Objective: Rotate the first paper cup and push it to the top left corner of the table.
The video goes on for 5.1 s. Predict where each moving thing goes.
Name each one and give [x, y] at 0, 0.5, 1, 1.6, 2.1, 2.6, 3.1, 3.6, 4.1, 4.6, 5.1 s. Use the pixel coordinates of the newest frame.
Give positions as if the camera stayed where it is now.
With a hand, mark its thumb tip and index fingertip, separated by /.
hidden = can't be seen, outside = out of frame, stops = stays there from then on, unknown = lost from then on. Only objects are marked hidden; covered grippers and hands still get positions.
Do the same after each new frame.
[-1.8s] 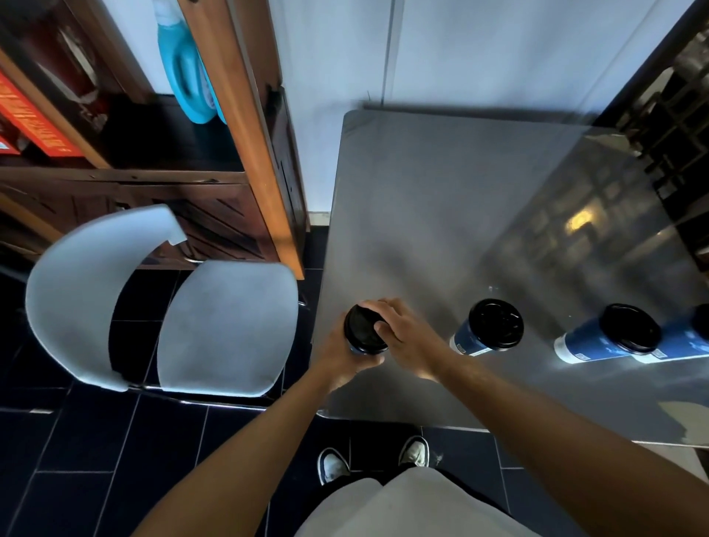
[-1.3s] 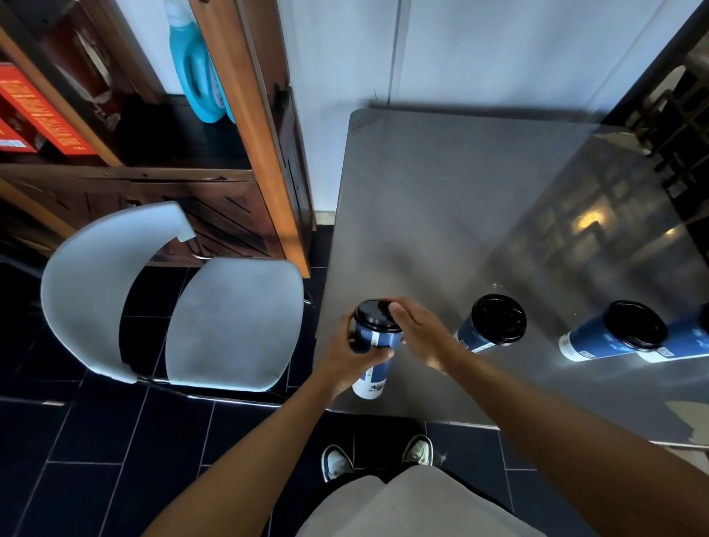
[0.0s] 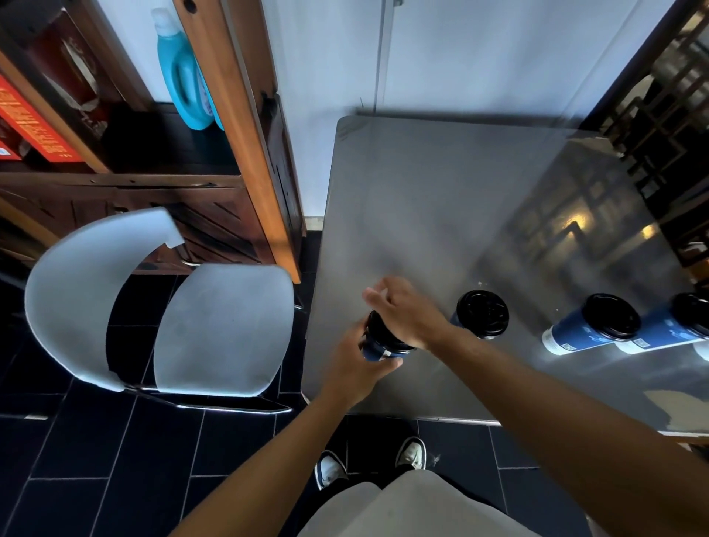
blue paper cup with black lid: [380, 339] [375, 342] [376, 344] [384, 340] [382, 345] [388, 351] [385, 349] [382, 356] [379, 346] [376, 339] [372, 334]
left hand: [398, 364]/[388, 326] [403, 358]/[386, 324] [395, 368]/[400, 339] [402, 364]/[387, 334] [371, 317]/[388, 333] [376, 318]/[398, 341] [383, 324]/[382, 332] [391, 329]/[384, 347] [376, 314]/[388, 343] [367, 314]/[388, 329] [367, 310]/[384, 329]
right hand: [365, 293]/[372, 299] [358, 318]/[372, 316] [357, 323]/[366, 309] [385, 315]/[374, 307] [400, 296]/[386, 299] [402, 306]/[390, 318] [401, 310]/[392, 322] [395, 313]/[384, 317] [393, 309]/[383, 321] [390, 302]/[382, 313] [391, 300]/[380, 314]

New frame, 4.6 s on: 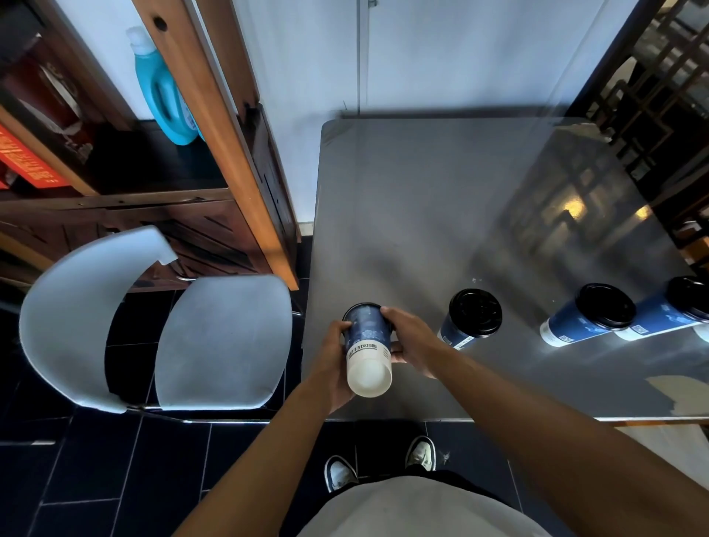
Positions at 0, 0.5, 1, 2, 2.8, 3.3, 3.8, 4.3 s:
blue paper cup with black lid: [368, 348] [363, 342] [372, 347] [365, 348] [342, 289] [338, 210] [336, 187] [333, 187]
left hand: [357, 323]/[379, 335] [356, 320]/[376, 336] [366, 316]/[375, 335] [362, 320]/[373, 327] [337, 302]/[329, 269] [337, 229]/[322, 199] [336, 202]/[324, 180] [327, 218]/[310, 197]
right hand: [380, 309]/[373, 321] [380, 307]/[371, 322] [378, 302]/[368, 318] [380, 302]/[368, 311] [342, 294]/[354, 257] [335, 228]/[344, 201] [334, 204]/[344, 183] [344, 213]/[358, 188]

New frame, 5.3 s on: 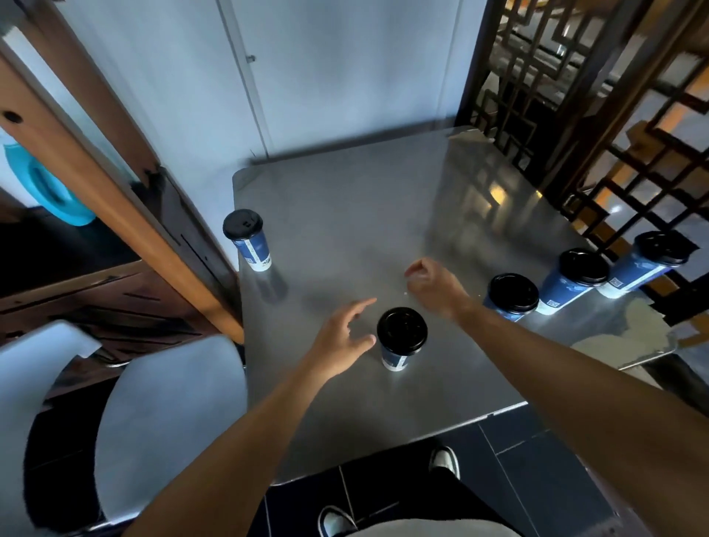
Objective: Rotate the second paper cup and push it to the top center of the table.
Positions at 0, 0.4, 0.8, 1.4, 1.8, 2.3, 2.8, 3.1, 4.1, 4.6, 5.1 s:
blue paper cup with black lid: [400, 338] [395, 335] [418, 353] [412, 335] [401, 332] [409, 350] [412, 357] [410, 365] [405, 362] [414, 351] [410, 350]
left hand: [372, 343]/[376, 299] [399, 366]/[394, 315] [416, 337]/[401, 310] [404, 308]/[404, 312] [425, 336]/[380, 294] [442, 371]/[419, 338] [431, 362]/[414, 329] [434, 385]/[416, 356] [433, 368]/[409, 337] [426, 322]/[404, 318] [412, 318]/[412, 327]
right hand: [410, 285]/[407, 279] [441, 349]/[415, 317] [431, 328]/[416, 304] [415, 298]/[405, 313] [432, 310]/[413, 296] [386, 334]/[394, 328] [382, 345]/[389, 332] [381, 351]/[386, 339] [389, 358]/[378, 341] [422, 292]/[416, 301] [418, 302]/[412, 309]

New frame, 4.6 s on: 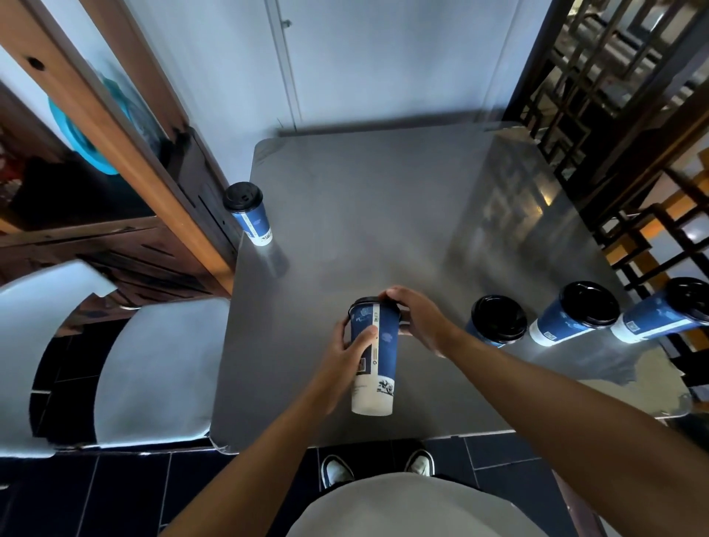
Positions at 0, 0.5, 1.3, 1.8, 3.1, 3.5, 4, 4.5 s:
blue paper cup with black lid: [373, 354] [372, 351] [374, 353] [370, 336] [366, 338] [382, 342] [374, 346] [365, 340]
left hand: [377, 330]/[365, 319] [368, 321]/[373, 330] [374, 319]/[359, 327] [364, 310]/[383, 329] [350, 316]/[375, 336] [372, 318]/[376, 333] [377, 313]/[380, 330] [356, 305]/[384, 326]
right hand: [387, 296]/[378, 304] [382, 306]/[375, 311] [375, 308]/[373, 312] [385, 307]/[373, 317] [382, 304]/[367, 319] [388, 305]/[372, 318] [378, 305]/[364, 319] [380, 299]/[364, 314]

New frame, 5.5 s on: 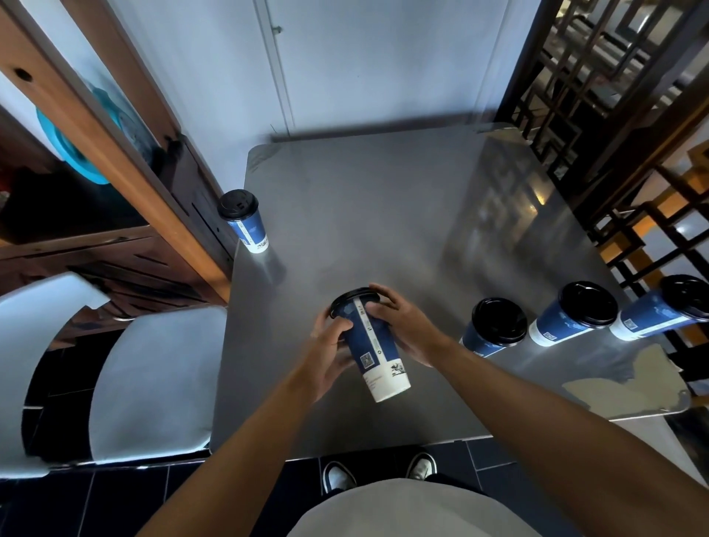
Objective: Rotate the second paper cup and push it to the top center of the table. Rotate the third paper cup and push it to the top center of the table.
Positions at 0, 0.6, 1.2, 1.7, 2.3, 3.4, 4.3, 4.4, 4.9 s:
blue paper cup with black lid: [371, 343] [349, 248] [360, 203] [353, 196] [347, 205] [346, 212] stops
blue paper cup with black lid: [494, 328] [494, 328] [494, 328] [494, 328] [494, 328] [494, 328] [505, 343] [499, 345] [495, 345]
left hand: [354, 323]/[352, 311] [350, 278]/[338, 254] [364, 230]/[347, 218] [354, 223]/[339, 211] [348, 232]/[331, 217] [453, 345]/[455, 286] [508, 314]/[486, 300] [502, 307]/[498, 315] [497, 310]/[501, 325]
right hand: [367, 309]/[365, 296] [356, 274]/[364, 233] [365, 225]/[367, 198] [359, 217]/[360, 193] [356, 228]/[364, 200] [490, 290]/[492, 274] [521, 305]/[513, 301] [518, 305]/[509, 317] [515, 311]/[506, 328]

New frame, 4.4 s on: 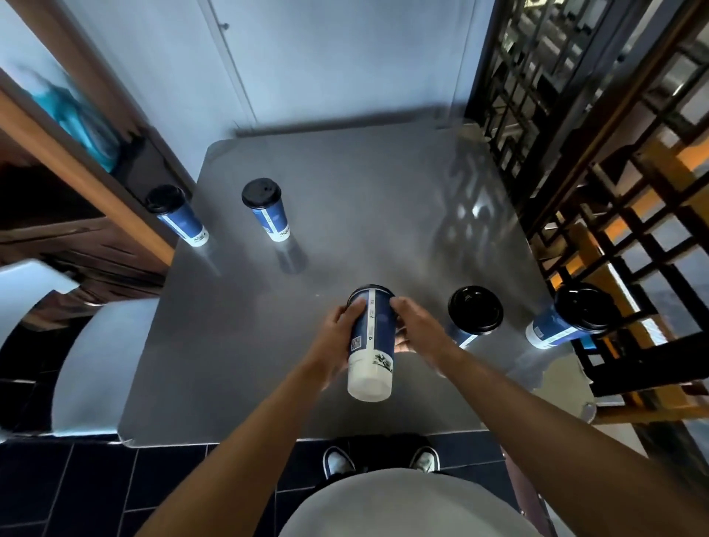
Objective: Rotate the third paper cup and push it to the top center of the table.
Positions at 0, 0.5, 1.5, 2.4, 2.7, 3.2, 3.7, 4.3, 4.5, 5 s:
blue paper cup with black lid: [371, 341] [371, 341] [363, 347] [360, 349] [363, 342] [359, 320] [359, 338] [374, 343] [372, 347] [362, 332]
left hand: [365, 304]/[372, 312] [364, 308]/[374, 322] [381, 361]/[371, 326] [377, 363]/[370, 330] [372, 365]/[356, 328] [345, 299]/[358, 314] [350, 301]/[351, 313] [346, 308]/[362, 337] [358, 307]/[354, 334] [341, 303]/[359, 332]
right hand: [389, 302]/[383, 314] [392, 308]/[384, 325] [327, 324]/[344, 316] [316, 327]/[331, 316] [347, 282]/[347, 290] [362, 280]/[356, 278] [362, 298]/[357, 307] [365, 304]/[355, 317] [365, 302]/[358, 313] [366, 301]/[360, 308]

